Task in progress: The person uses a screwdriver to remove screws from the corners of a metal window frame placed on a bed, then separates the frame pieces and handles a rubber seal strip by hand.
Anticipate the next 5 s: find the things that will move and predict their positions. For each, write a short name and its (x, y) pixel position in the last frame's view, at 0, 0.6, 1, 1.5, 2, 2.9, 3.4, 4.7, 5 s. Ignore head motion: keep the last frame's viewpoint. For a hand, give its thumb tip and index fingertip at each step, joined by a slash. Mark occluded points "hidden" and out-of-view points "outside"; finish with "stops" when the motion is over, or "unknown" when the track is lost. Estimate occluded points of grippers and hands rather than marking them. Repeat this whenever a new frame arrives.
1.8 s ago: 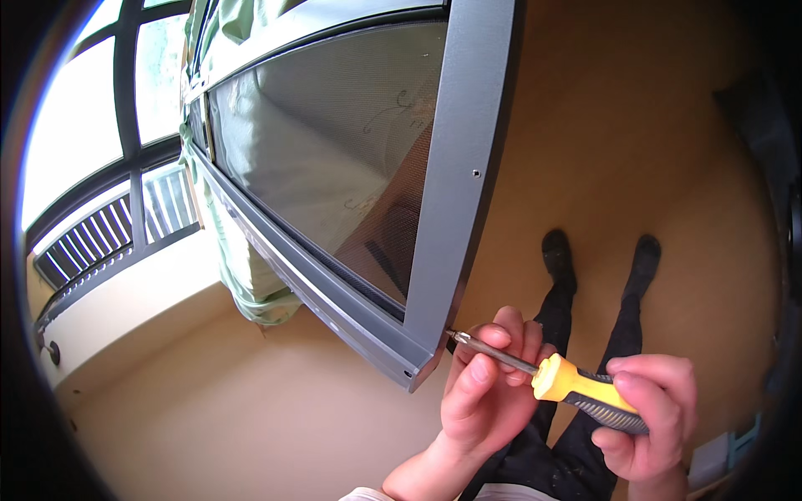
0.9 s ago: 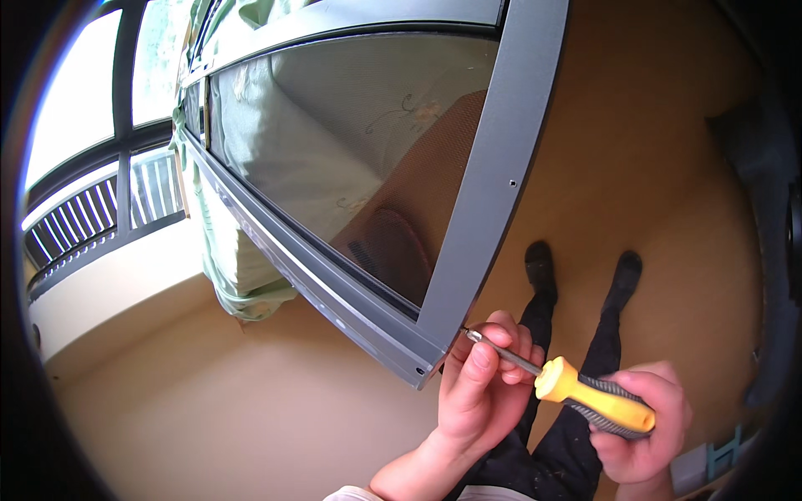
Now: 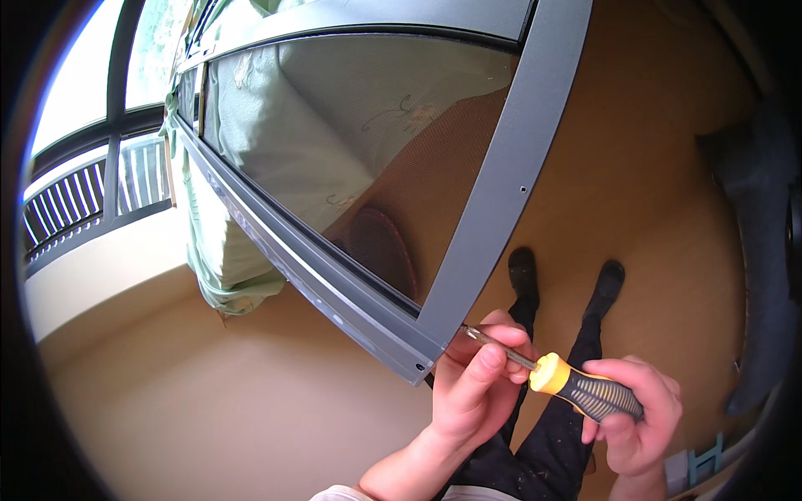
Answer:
yellow and black screwdriver: (561, 380) (558, 379) (562, 378) (544, 377) (542, 380) (530, 385) (513, 379) (474, 397) (489, 370)
gray metal window screen frame: (338, 153) (332, 158) (331, 155) (321, 159) (317, 160) (303, 162) (298, 162) (255, 104) (236, 94)
black smartphone: hidden hidden hidden hidden hidden (169, 127) (166, 134) (151, 103) (146, 98)
left hand: (481, 356)/(509, 334) (478, 352)/(508, 335) (473, 337)/(507, 328) (456, 332)/(492, 326) (469, 337)/(497, 325) (470, 333)/(493, 322) (465, 331)/(484, 317) (413, 303)/(418, 294) (414, 301)/(416, 295)
right hand: (578, 426)/(606, 380) (577, 429)/(614, 375) (579, 426)/(641, 364) (587, 433)/(638, 358) (603, 429)/(628, 362) (579, 413)/(595, 371) (539, 411)/(555, 358) (499, 385)/(508, 365) (509, 377)/(506, 357)

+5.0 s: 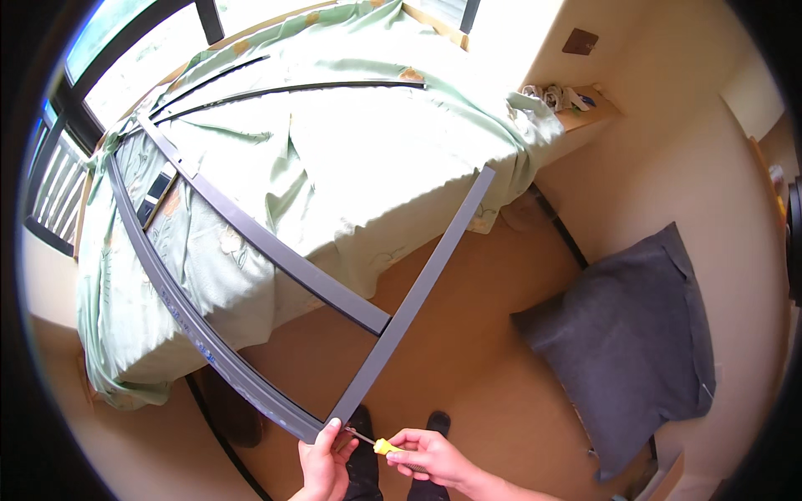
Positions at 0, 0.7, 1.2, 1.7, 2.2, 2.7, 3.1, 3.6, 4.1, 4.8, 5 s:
yellow and black screwdriver: (385, 447) (393, 453) (475, 280) (511, 225) (518, 211) (439, 111) (447, 117) stops
gray metal window screen frame: (232, 263) (233, 259) (275, 213) (297, 215) (216, 253) (198, 225) (191, 230) (198, 229) (187, 221) (188, 216) (189, 199)
black smartphone: (155, 195) (159, 185) (239, 132) (192, 162) (164, 184) (155, 188) (149, 191) (158, 185) (158, 188) (154, 190) (162, 178)
left hand: (337, 421)/(334, 420) (336, 425)/(336, 426) (420, 376)/(415, 375) (432, 300)/(438, 299) (425, 365)/(432, 359) (305, 424)/(308, 417) (318, 394)/(320, 398) (322, 403)/(323, 406) (326, 399)/(325, 401) (321, 391)/(316, 390) (292, 379)/(290, 381)
right hand: (391, 456)/(385, 450) (400, 463)/(392, 458) (472, 273)/(457, 246) (495, 206)/(487, 192) (504, 201)/(496, 188) (428, 138)/(424, 120) (319, 276)/(326, 288) (331, 264)/(339, 278) (330, 268)/(338, 281) (399, 298)/(397, 278) (436, 271)/(447, 266)

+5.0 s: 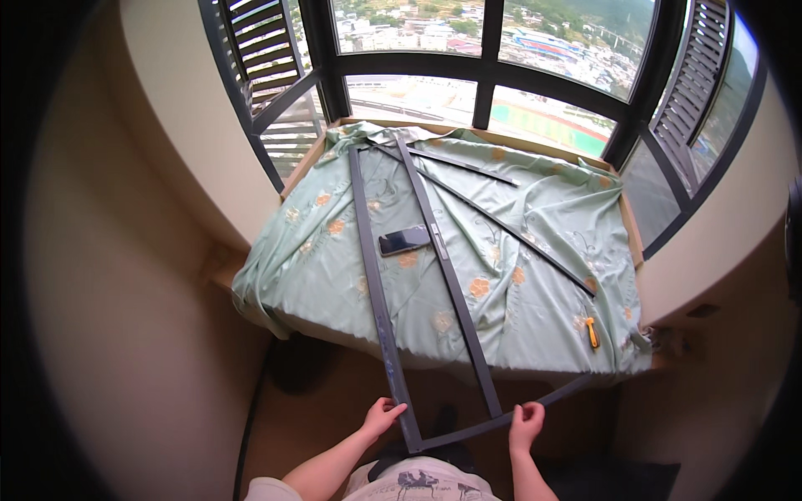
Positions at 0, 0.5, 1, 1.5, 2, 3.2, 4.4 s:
gray metal window screen frame: (416, 269) (408, 264) (400, 265) (400, 265) (398, 262) (392, 315) (410, 352)
black smartphone: (405, 240) (403, 250) (397, 253) (398, 254) (395, 252) (384, 304) (377, 334)
left hand: (404, 405)/(396, 403) (348, 271)/(338, 269) (359, 214)/(341, 211) (357, 212)/(354, 215) (356, 204)/(356, 207) (323, 260)/(323, 263) (287, 297)/(285, 298)
right hand: (519, 408)/(525, 409) (505, 425)/(492, 427) (508, 425)/(499, 430) (505, 430)/(500, 432) (511, 430)/(505, 433) (562, 412)/(558, 418) (597, 408)/(598, 407)

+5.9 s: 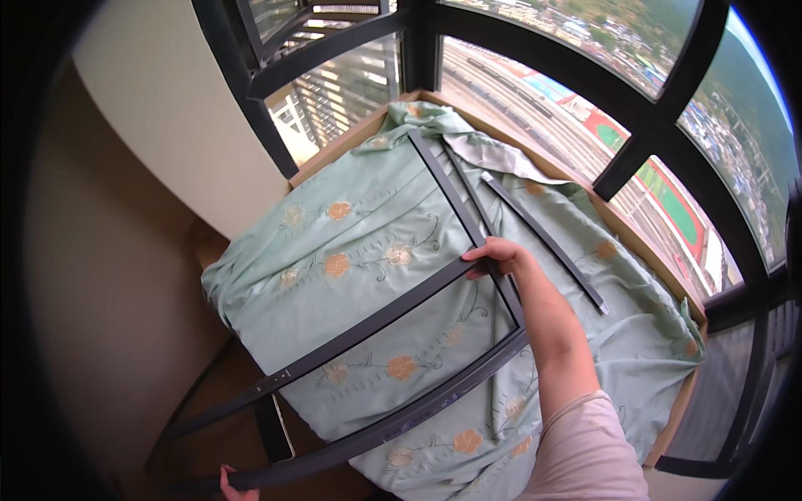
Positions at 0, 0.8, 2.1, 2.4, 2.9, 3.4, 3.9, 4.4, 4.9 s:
gray metal window screen frame: (345, 382) (376, 387) (460, 365) (463, 365) (468, 370) (471, 361) (487, 350) (496, 349) (495, 347)
long dark frame bar: (476, 204) (476, 204) (476, 204) (476, 204) (554, 315) (548, 320) (581, 293) (586, 255) (587, 245)
black smartphone: (272, 427) (294, 420) (380, 405) (379, 408) (381, 407) (391, 428) (408, 416) (414, 418) (420, 415)
left hand: (222, 466)/(227, 470) (225, 460)/(226, 454) (292, 444)/(300, 445) (292, 443)/(302, 444) (374, 437)/(371, 434) (538, 304)/(525, 290) (544, 298)/(526, 289) stops
right hand: (465, 256)/(464, 258) (518, 260)/(517, 259) (583, 267)/(586, 262) (607, 335)/(612, 336) (583, 384)/(593, 375) (577, 381)/(585, 377) (614, 353)/(622, 347) (629, 305)/(635, 302) (632, 298)/(638, 294)

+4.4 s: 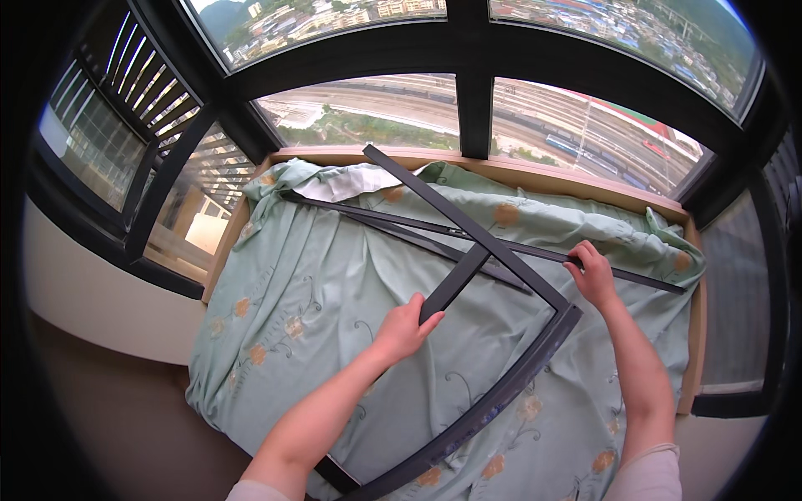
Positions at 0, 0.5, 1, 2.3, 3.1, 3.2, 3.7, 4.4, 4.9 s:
gray metal window screen frame: (420, 382) (416, 382) (411, 376) (410, 386) (401, 422) (395, 426) (380, 414) (387, 425) (384, 431)
long dark frame bar: (482, 238) (481, 225) (459, 225) stops
short dark frame bar with taped end: (435, 248) (435, 248) (435, 248) (620, 250) (523, 382) (570, 388) (623, 420) (628, 399) (628, 388)
black smartphone: (337, 476) (337, 473) (341, 469) (338, 480) (343, 485) (335, 480) (359, 443) (366, 443) (341, 463)
left hand: (441, 314)/(421, 311) (445, 317)/(423, 313) (437, 314)/(416, 312) (442, 320)/(421, 318) (401, 375)/(393, 359) (329, 418)/(322, 403) outside (237, 475)/(242, 477) (228, 476)/(233, 479)
right hand: (568, 265)/(575, 258) (570, 253)/(576, 245) (530, 275)/(536, 260) (709, 317)/(692, 334) (606, 476)/(579, 484) (597, 496)/outside (596, 477)/(590, 469) (593, 458)/(601, 449) (483, 404)/(507, 404)

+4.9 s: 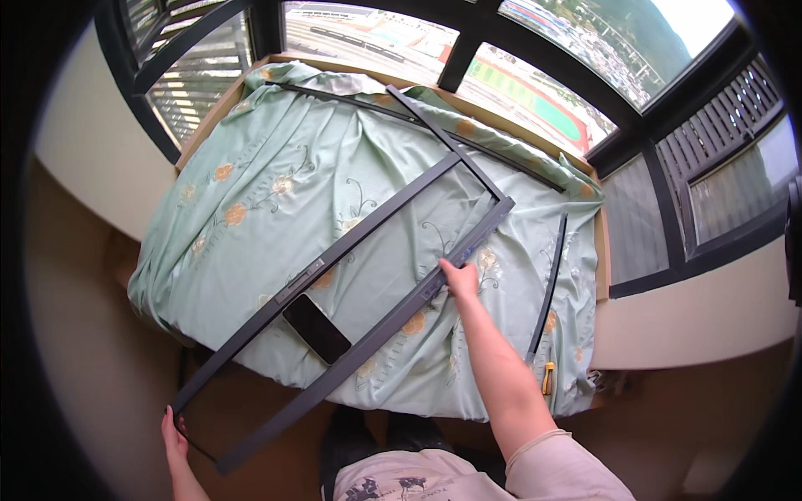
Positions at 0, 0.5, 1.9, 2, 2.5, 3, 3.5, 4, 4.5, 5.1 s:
gray metal window screen frame: (357, 288) (369, 293) (397, 287) (398, 282) (405, 287) stops
short dark frame bar with taped end: (551, 286) (551, 286) (551, 286) (551, 286) (551, 286) (552, 279) (543, 294) outside outside outside
black smartphone: (316, 328) (333, 347) (396, 329) (401, 320) stops
left hand: (166, 405)/(171, 409) (185, 447)/(193, 451) (301, 500)/(308, 500) (308, 493)/(314, 493) (311, 484)/(308, 482) outside (342, 485)/(343, 482) (313, 494)/(331, 495) outside outside
right hand: (441, 261)/(457, 268) (450, 263)/(471, 265) (459, 211)/(472, 214) (463, 205)/(476, 206) (525, 294)/(527, 293) (520, 328)/(530, 329) (526, 392)/(524, 384) outside outside outside

